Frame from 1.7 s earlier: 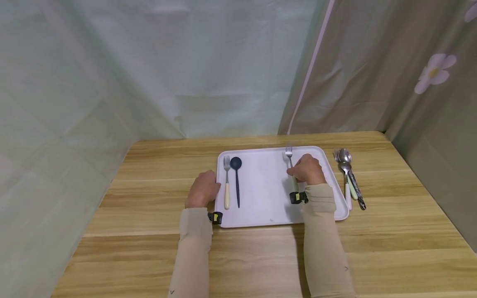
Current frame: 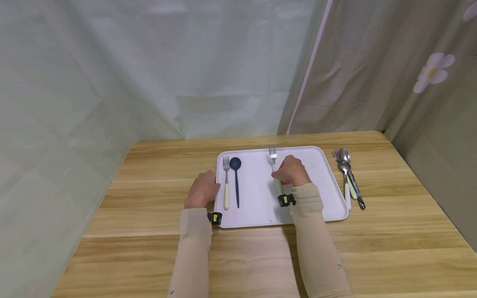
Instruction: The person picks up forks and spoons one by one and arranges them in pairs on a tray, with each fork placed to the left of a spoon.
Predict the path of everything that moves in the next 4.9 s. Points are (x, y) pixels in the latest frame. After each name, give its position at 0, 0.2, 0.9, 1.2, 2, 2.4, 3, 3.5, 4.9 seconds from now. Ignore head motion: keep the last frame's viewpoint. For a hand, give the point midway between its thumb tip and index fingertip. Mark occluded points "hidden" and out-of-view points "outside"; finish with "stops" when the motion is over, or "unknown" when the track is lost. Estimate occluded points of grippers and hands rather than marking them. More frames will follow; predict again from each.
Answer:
fork with light green handle: (277, 171) (276, 171) (270, 173) (269, 173) (267, 174) stops
right hand: (269, 175) (268, 176) (263, 177) (262, 177) (260, 179) (260, 180) (259, 179) (260, 179) (262, 182)

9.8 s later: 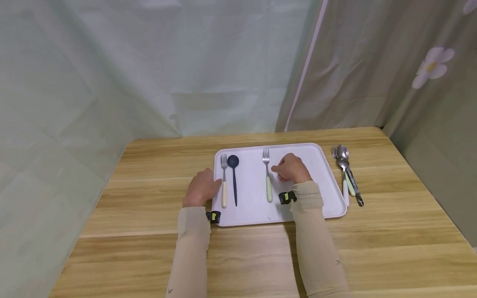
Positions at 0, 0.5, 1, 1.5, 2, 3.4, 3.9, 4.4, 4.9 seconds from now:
right hand: (268, 171) (270, 171) (272, 171) (274, 171) (275, 171) (280, 170) stops

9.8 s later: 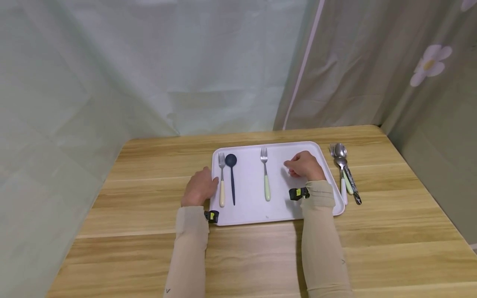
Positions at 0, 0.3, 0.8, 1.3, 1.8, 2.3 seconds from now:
right hand: (281, 166) (282, 166) (284, 166) (287, 165) (291, 166) (296, 167)

